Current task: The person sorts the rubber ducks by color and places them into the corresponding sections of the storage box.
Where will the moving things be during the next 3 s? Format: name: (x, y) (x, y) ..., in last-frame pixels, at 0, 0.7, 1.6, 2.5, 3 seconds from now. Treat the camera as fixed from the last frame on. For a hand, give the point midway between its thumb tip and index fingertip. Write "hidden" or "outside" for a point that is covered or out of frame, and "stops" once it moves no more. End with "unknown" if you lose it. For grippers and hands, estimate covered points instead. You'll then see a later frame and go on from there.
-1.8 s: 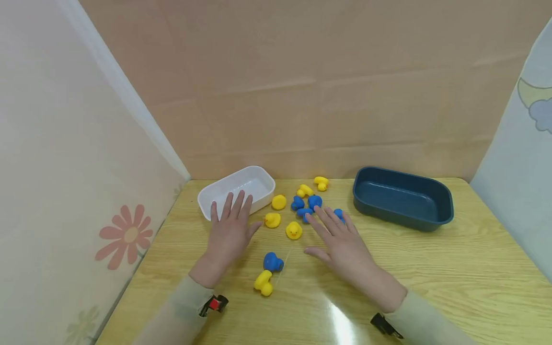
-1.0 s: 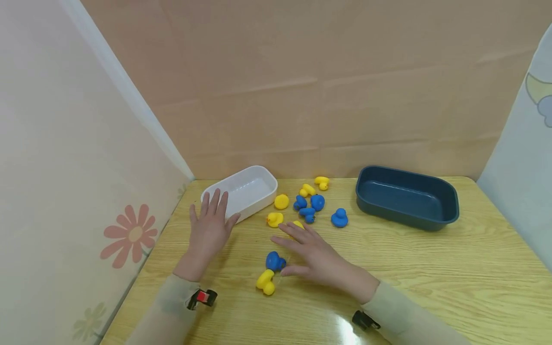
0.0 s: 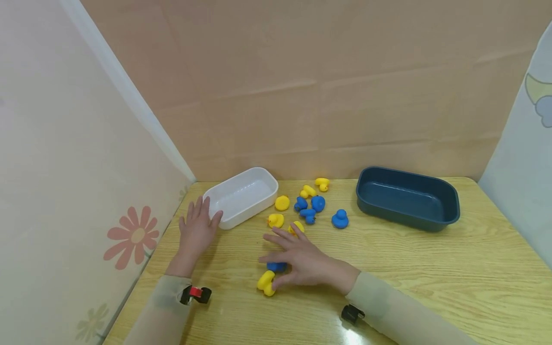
yellow rubber duck: (267, 283) (264, 275) (275, 253) (278, 226) (279, 202)
blue rubber duck: (276, 265) (279, 264) (291, 249) (303, 252) (303, 252)
right hand: (268, 278) (270, 276) (283, 255) (288, 228) (288, 203)

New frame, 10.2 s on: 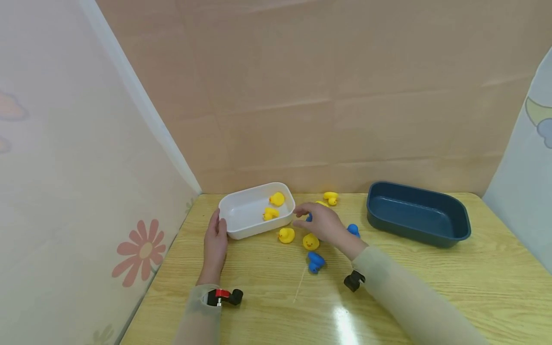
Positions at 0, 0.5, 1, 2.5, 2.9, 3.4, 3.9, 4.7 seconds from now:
yellow rubber duck: (286, 235) (286, 235) (286, 235) (285, 240) (285, 240) (287, 240) (288, 237) (290, 213)
right hand: (298, 219) (294, 231) (291, 236) (291, 241) (291, 243) (292, 244) (293, 240) (296, 216)

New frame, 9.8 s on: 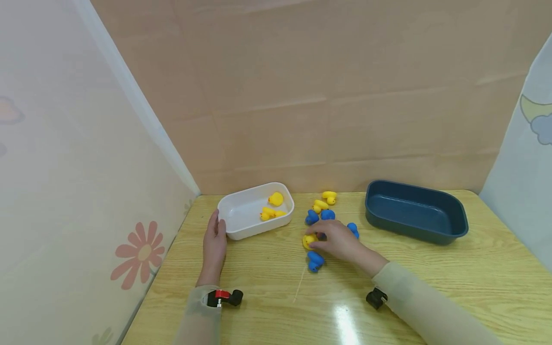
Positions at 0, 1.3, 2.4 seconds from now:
yellow rubber duck: (310, 241) (301, 221) (283, 204)
right hand: (312, 242) (305, 223) (286, 205)

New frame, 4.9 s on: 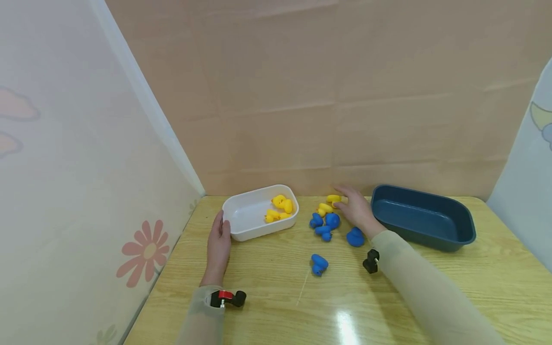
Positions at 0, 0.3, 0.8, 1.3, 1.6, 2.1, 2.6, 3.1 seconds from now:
yellow rubber duck: (334, 200) (334, 200) (334, 200) (334, 200) (334, 200) (334, 199) (325, 192) (309, 190)
right hand: (340, 196) (340, 197) (341, 200) (341, 202) (341, 203) (342, 201) (333, 195) (316, 194)

